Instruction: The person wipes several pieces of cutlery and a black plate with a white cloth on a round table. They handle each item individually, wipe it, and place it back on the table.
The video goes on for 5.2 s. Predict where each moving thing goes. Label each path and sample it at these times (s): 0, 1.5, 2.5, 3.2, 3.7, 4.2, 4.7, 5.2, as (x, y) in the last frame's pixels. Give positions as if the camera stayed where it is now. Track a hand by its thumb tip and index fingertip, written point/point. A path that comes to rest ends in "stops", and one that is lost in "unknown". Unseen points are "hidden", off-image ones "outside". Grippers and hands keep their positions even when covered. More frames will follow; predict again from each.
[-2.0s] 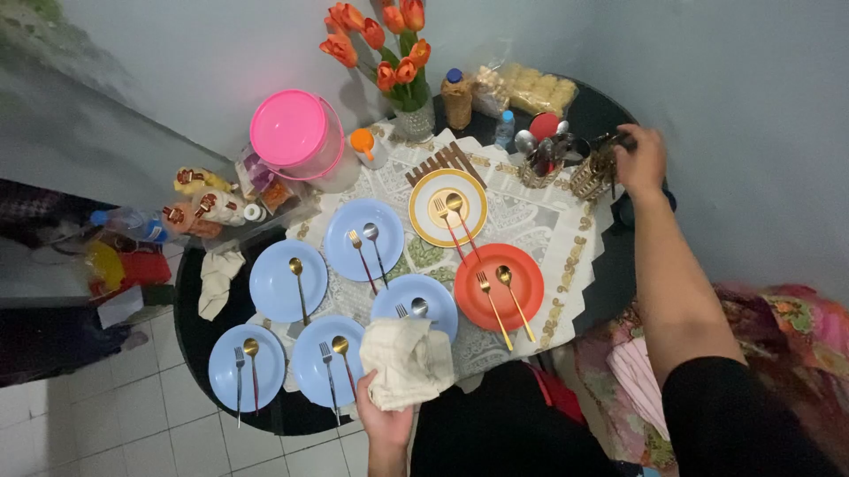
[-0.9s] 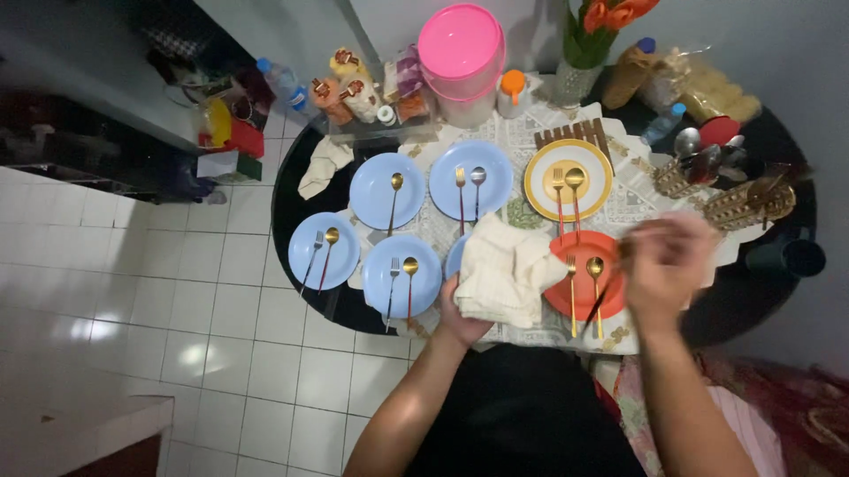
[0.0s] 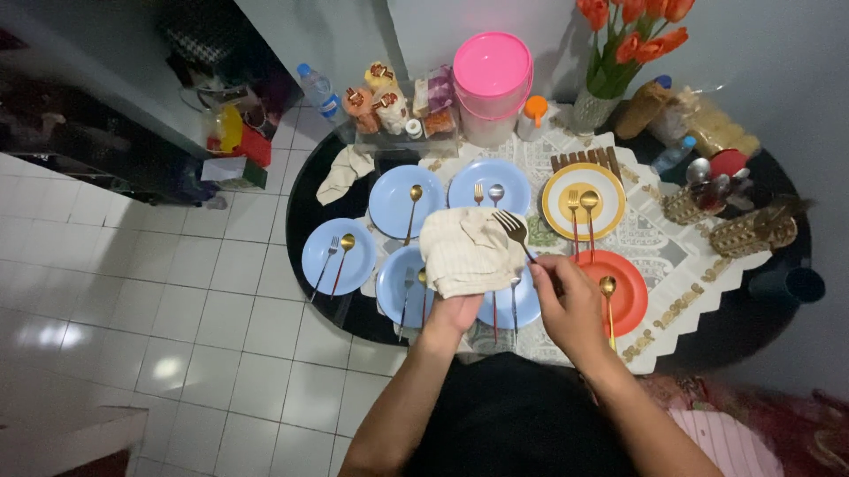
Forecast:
white cloth: (468, 250) (471, 258) (466, 256) (486, 279) (512, 307) (519, 301) (479, 276) (442, 245)
gold fork with black handle: (523, 244) (477, 260) (478, 257) (516, 251) (544, 246) (568, 225) (516, 252) (495, 279)
left hand: (478, 260)/(481, 236) (459, 246)/(462, 226) (452, 261)/(467, 240) (471, 272)/(489, 286) (508, 309)/(515, 304) (516, 310)/(518, 301) (487, 273)/(489, 251) (435, 251)/(421, 227)
right hand: (534, 268)/(531, 267) (505, 283)/(491, 283) (505, 286)/(498, 279) (490, 276)/(488, 274) (569, 215)/(569, 221) (573, 201)/(580, 215) (517, 267)/(509, 235) (499, 291)/(498, 277)

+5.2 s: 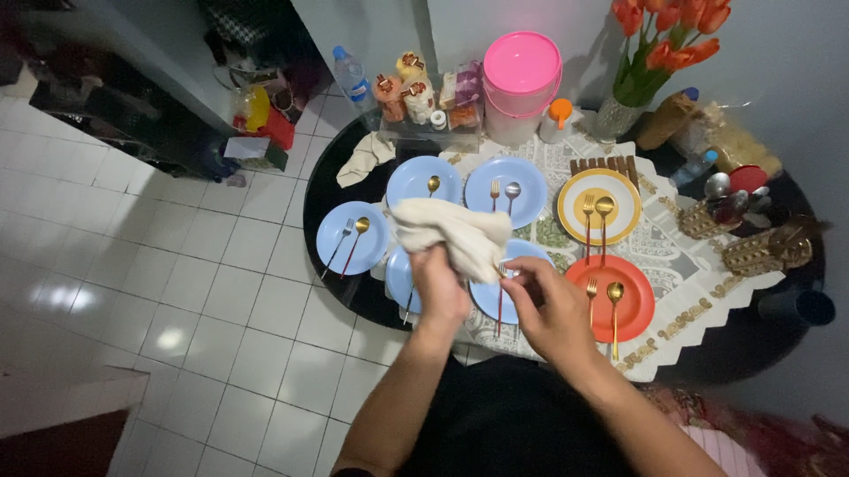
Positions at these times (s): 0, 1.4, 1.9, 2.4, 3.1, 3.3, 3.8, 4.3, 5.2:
white cloth: (455, 233) (497, 282) (512, 298) (508, 281) (506, 275) (491, 278) (462, 244) (473, 258) (488, 305)
gold fork with black handle: (504, 270) (514, 271) (525, 261) (551, 236) (550, 201) (596, 210) (537, 243) (488, 271) (507, 259)
left hand: (448, 238)/(437, 214) (493, 270)/(502, 254) (510, 300)/(515, 270) (514, 299)/(514, 274) (511, 285)/(510, 271) (475, 266)/(490, 253) (459, 249)/(453, 220) (445, 264)/(501, 255) (503, 264)/(517, 260)
right hand: (507, 281)/(508, 267) (521, 256)/(521, 261) (532, 239)/(533, 248) (545, 232)/(540, 222) (527, 242)/(526, 235) (597, 206)/(587, 201) (493, 283)/(485, 277) (512, 278)/(495, 283) (508, 256)/(506, 252)

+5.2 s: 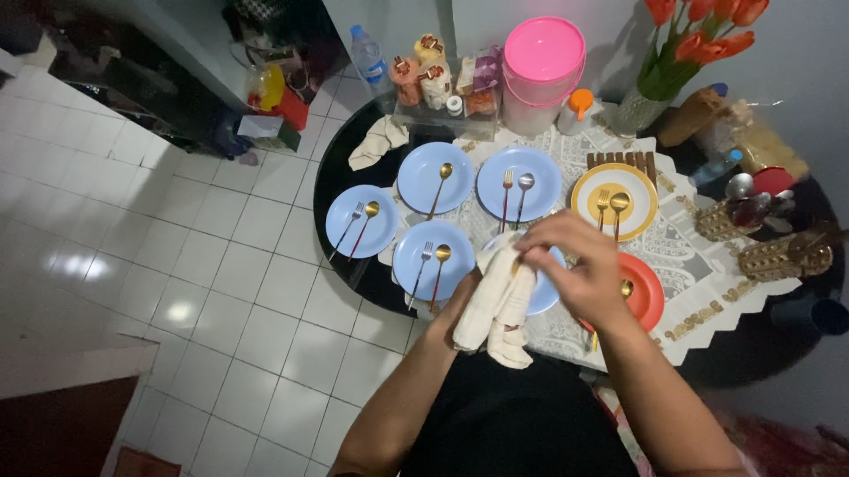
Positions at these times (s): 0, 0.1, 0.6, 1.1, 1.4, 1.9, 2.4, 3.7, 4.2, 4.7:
white cloth: (497, 299) (502, 307) (511, 294) (516, 294) (520, 294) (504, 266) (515, 275) (456, 237) (494, 279) (502, 293)
gold fork with black handle: (520, 254) (545, 248) (553, 235) (548, 238) (556, 226) (539, 269) (520, 245) (499, 241) (504, 243) (522, 241)
left hand: (515, 259)/(529, 255) (506, 298)/(522, 279) (527, 284)/(521, 286) (523, 282)/(519, 297) (522, 282)/(530, 288) (510, 258)/(523, 252) (492, 271)/(510, 249) (452, 246)/(451, 226) (502, 267)/(508, 283) (505, 296)/(519, 281)
right hand: (521, 251)/(520, 247) (554, 226)/(555, 221) (576, 203)/(581, 205) (563, 212)/(572, 205) (543, 232)/(544, 244) (529, 258)/(528, 259) (538, 268)/(520, 268) (535, 277)/(510, 285) (527, 253)/(531, 212) (524, 234)/(528, 227)

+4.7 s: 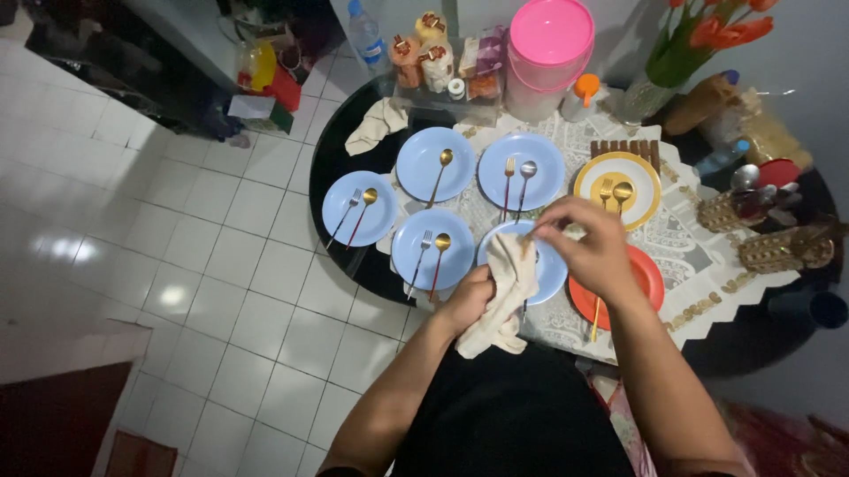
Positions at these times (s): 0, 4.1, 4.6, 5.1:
white cloth: (504, 291) hidden hidden outside
right hand: (530, 234)/(535, 227) outside outside outside

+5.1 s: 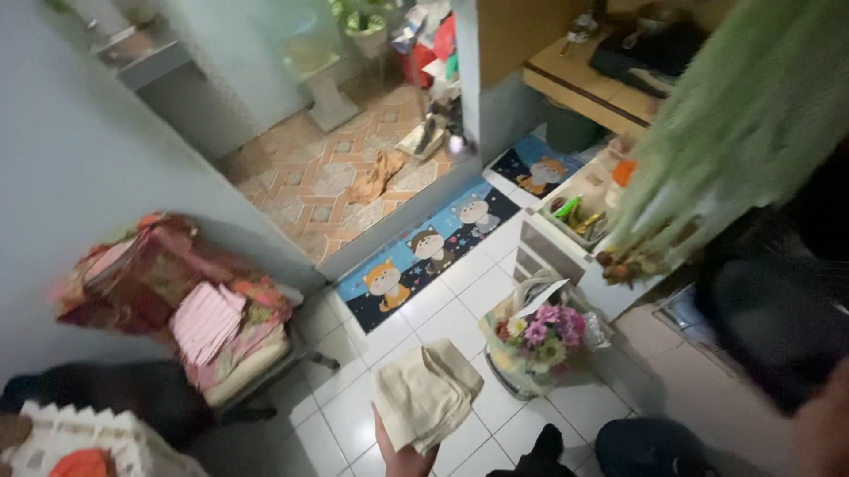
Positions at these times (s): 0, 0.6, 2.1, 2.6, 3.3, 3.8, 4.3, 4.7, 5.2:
white cloth: (426, 394) (389, 344) outside outside outside outside outside outside outside
black plate: (776, 325) (382, 325) (235, 472) (216, 474) outside outside outside outside outside
left hand: (362, 399)/(400, 373) (437, 385)/(425, 343) outside outside outside outside outside outside outside
right hand: (781, 353)/(792, 344) (449, 295)/(426, 301) (228, 384)/(235, 403) (208, 394)/(209, 415) (208, 440)/(236, 451) (205, 441)/(235, 455) (213, 411)/(215, 430) (119, 434)/(119, 476) (117, 437)/outside

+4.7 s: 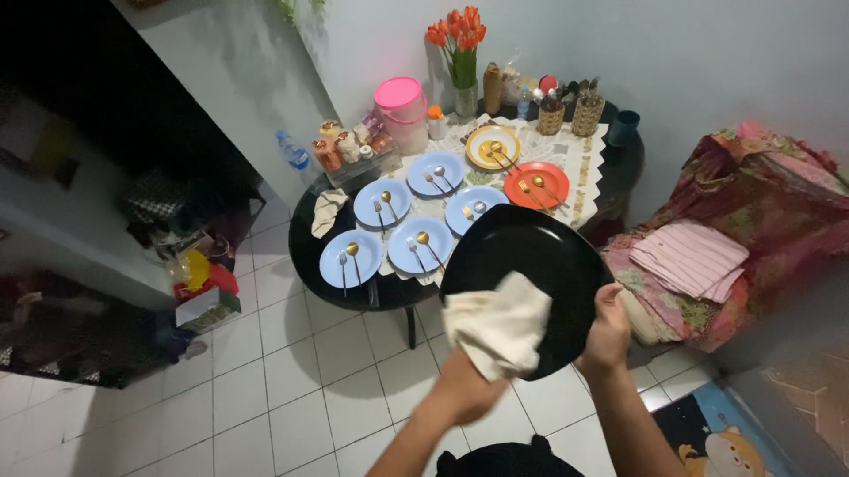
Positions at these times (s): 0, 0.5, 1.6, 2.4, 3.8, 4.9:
white cloth: (497, 325) (523, 322) (519, 307) (464, 302) (507, 327) (517, 339)
black plate: (528, 285) (517, 278) (499, 279) (535, 282) (499, 356) (500, 349)
left hand: (522, 375)/(502, 341) (513, 338)/(513, 303) (531, 334)/(523, 296) (539, 336)/(534, 304) (524, 334)/(518, 340) (544, 343)/(551, 331)
right hand: (605, 266)/(557, 259) (598, 260)/(550, 259) (579, 265)/(533, 276) (586, 273)/(530, 283) (503, 360)/(511, 370) (524, 385)/(515, 385)

